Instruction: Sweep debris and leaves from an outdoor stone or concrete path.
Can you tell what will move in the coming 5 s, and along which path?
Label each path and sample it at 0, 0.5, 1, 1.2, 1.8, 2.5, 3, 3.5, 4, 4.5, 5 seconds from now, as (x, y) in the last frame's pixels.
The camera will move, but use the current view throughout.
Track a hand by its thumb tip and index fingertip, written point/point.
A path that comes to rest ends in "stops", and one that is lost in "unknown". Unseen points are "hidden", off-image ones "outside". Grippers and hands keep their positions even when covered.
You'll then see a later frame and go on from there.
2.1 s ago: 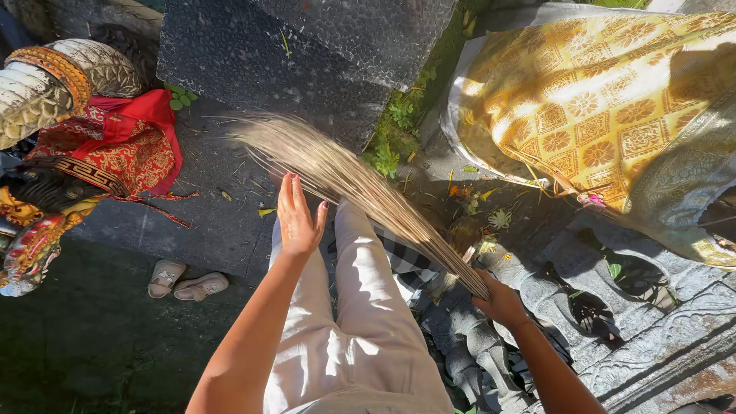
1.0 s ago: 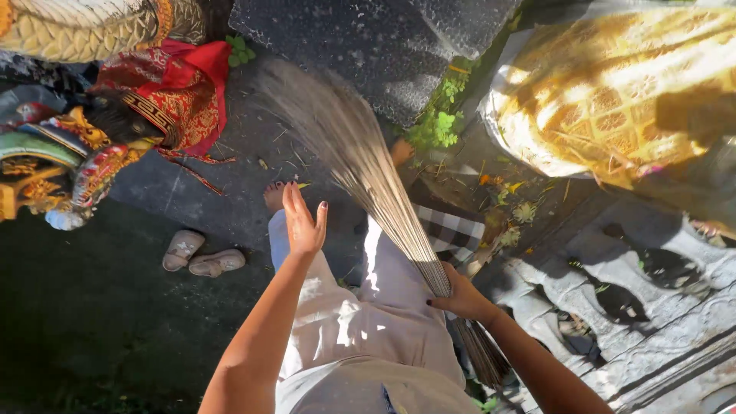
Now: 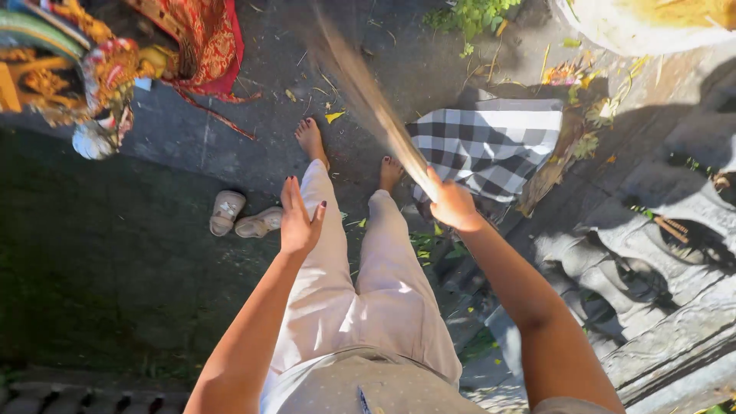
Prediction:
straw hand broom: (374, 109) (339, 134) (387, 170) (397, 237) (333, 225) (343, 173) (350, 303) (382, 324) (523, 145) (587, 144) (582, 190)
left hand: (322, 203)/(292, 176) (365, 237)/(331, 223) (368, 239)/(337, 229) (370, 235)/(336, 224) (347, 235)/(315, 222) (284, 209)/(272, 168) (283, 212)/(288, 171) (326, 189)/(338, 148) (412, 145)/(440, 103) (455, 101)/(479, 57) (495, 146)/(520, 110)
right hand: (437, 203)/(434, 164) (419, 200)/(401, 172) (471, 228)/(461, 198) (468, 228)/(454, 217) (416, 255)/(411, 232) (343, 237)/(335, 229) (330, 340)/(328, 337) (357, 350)/(349, 346) (484, 200)/(478, 196) (561, 180)/(551, 163) (562, 204)/(557, 193)

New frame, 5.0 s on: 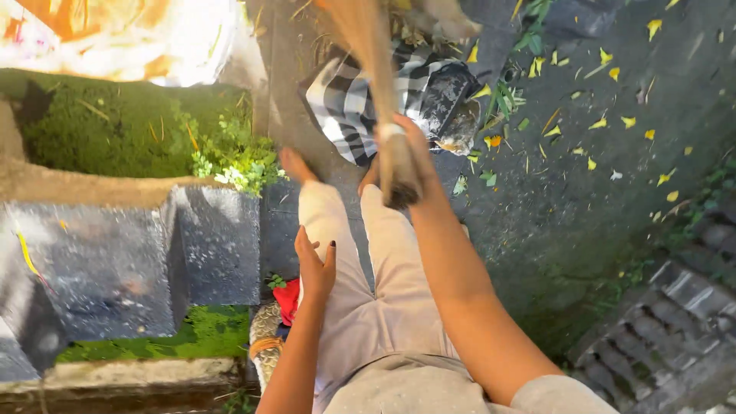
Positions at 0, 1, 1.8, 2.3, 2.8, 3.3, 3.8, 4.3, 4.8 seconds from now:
straw hand broom: (377, 80) (244, 41) (464, 82) (434, 81) (461, 105) (483, 124) (400, 76) (403, 65) (441, 71)
left hand: (332, 245)/(301, 226) (278, 178)/(278, 173) (299, 162)/(276, 129) (362, 174)/(350, 138) (390, 184)/(381, 146) (374, 178)/(373, 146) (278, 174)/(288, 159) (321, 169)/(297, 138) (320, 167)/(308, 129)
right hand: (394, 112)/(382, 122) (241, 117)/(258, 85) (452, 109)/(454, 107) (427, 110)/(431, 104) (457, 146)/(446, 134) (468, 151)/(464, 141) (401, 116)/(387, 112) (393, 98)/(391, 86) (449, 97)/(431, 95)

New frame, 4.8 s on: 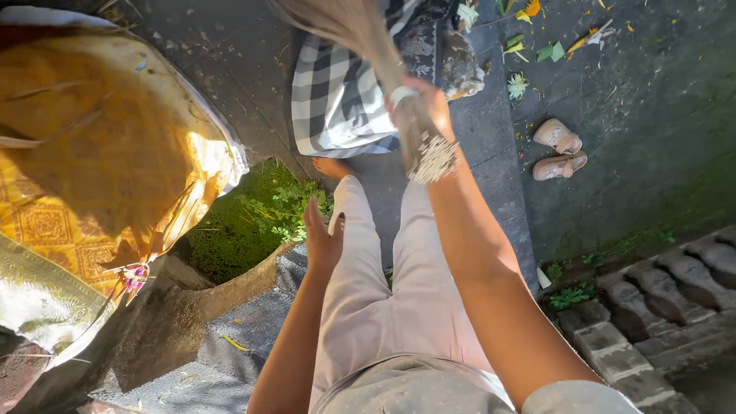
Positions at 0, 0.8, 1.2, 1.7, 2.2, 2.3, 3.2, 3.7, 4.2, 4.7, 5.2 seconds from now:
straw hand broom: (382, 63) (603, 131) (560, 153) (601, 208) (565, 208) (578, 209) outside (714, 142) (667, 109) (702, 62) (729, 157)
left hand: (342, 217)/(313, 195) (445, 195)/(417, 171) (475, 199)/(456, 171) (442, 220)/(431, 190) (423, 243)/(405, 213) (429, 241)/(409, 210) (634, 227)/(622, 196) (632, 187)/(603, 164) (550, 225)/(520, 219) (610, 194)/(579, 192) (674, 183)/(644, 185)
right hand: (406, 83)/(390, 90) (579, 171)/(595, 144) (551, 202)/(570, 175) (575, 238)/(588, 221) (532, 253)/(554, 237) (535, 254)/(559, 239) (701, 236)/(687, 236) (695, 208)/(681, 209) (690, 174)/(674, 173) (715, 95)/(702, 94) outside

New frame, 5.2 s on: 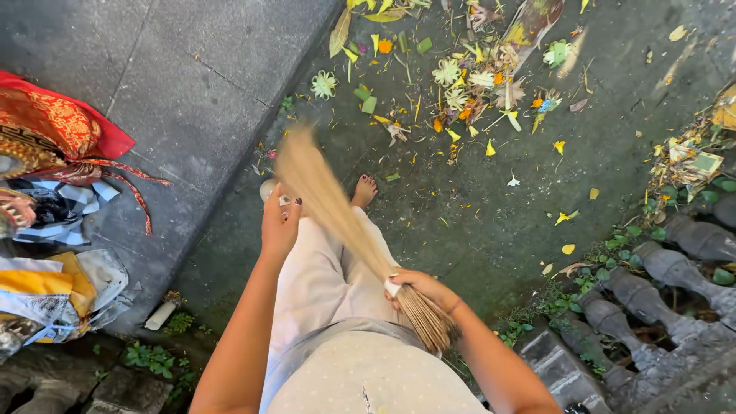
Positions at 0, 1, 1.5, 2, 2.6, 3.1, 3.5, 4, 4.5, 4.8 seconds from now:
straw hand broom: (351, 230) (388, 164) (289, 176) (330, 199) (470, 253) (342, 229) (292, 282) (424, 277) (435, 244) (412, 216)
left hand: (298, 203)/(280, 184) (199, 232)/(182, 211) (185, 237)/(174, 214) (222, 255)/(211, 234) (337, 318)/(325, 297) (312, 346)/(296, 329) (296, 358)/(280, 342) (300, 354)/(287, 336) (346, 325)/(333, 307) (382, 309)/(374, 288)
right hand: (396, 269)/(389, 268) (355, 218)/(358, 214) (299, 239)/(312, 224) (307, 258)/(329, 241) (420, 298)/(435, 287) (355, 281)/(356, 266) (324, 341)/(333, 318) (390, 315)/(404, 308) (421, 300)/(427, 291) (388, 267)/(402, 253)

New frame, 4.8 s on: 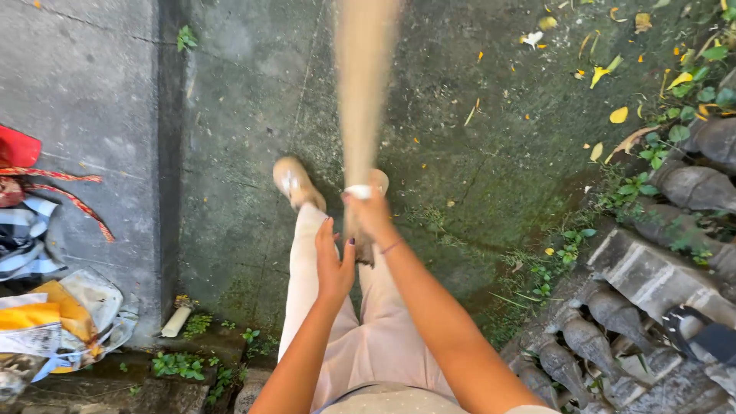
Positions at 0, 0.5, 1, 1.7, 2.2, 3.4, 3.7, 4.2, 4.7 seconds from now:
straw hand broom: (361, 115) (464, 49) (300, 13) outside outside outside outside outside outside
left hand: (349, 243)/(329, 219) (270, 167)/(248, 141) (221, 126)/(197, 102) (261, 96)/(245, 83) (263, 57)/(248, 49) outside outside outside outside
right hand: (351, 192)/(366, 170) (417, 112)/(425, 106) (295, 89)/(307, 79) (276, 23)/(288, 2) outside outside outside outside (289, 14)/outside

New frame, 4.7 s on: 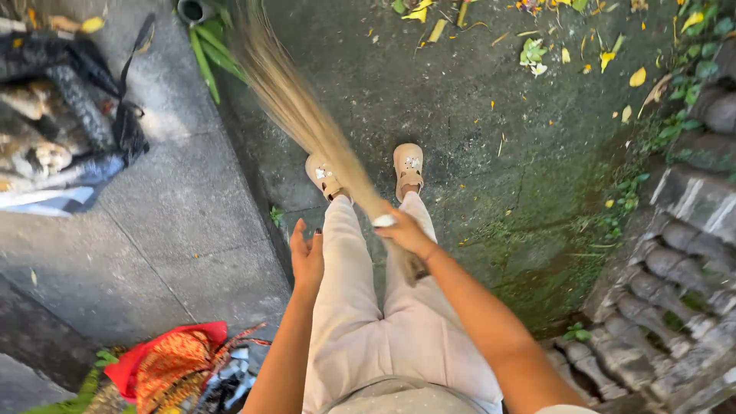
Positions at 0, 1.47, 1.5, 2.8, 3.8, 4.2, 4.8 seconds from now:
straw hand broom: (328, 144) (538, 4) outside outside outside outside outside
left hand: (318, 233)/(300, 221) (431, 28)/(405, 0) (424, 18)/outside outside outside outside outside
right hand: (381, 227)/(383, 202) (516, 88)/(532, 75) (516, 85)/(531, 70) outside (459, 37)/(466, 16) (523, 33)/(544, 21) (589, 44)/(603, 38)

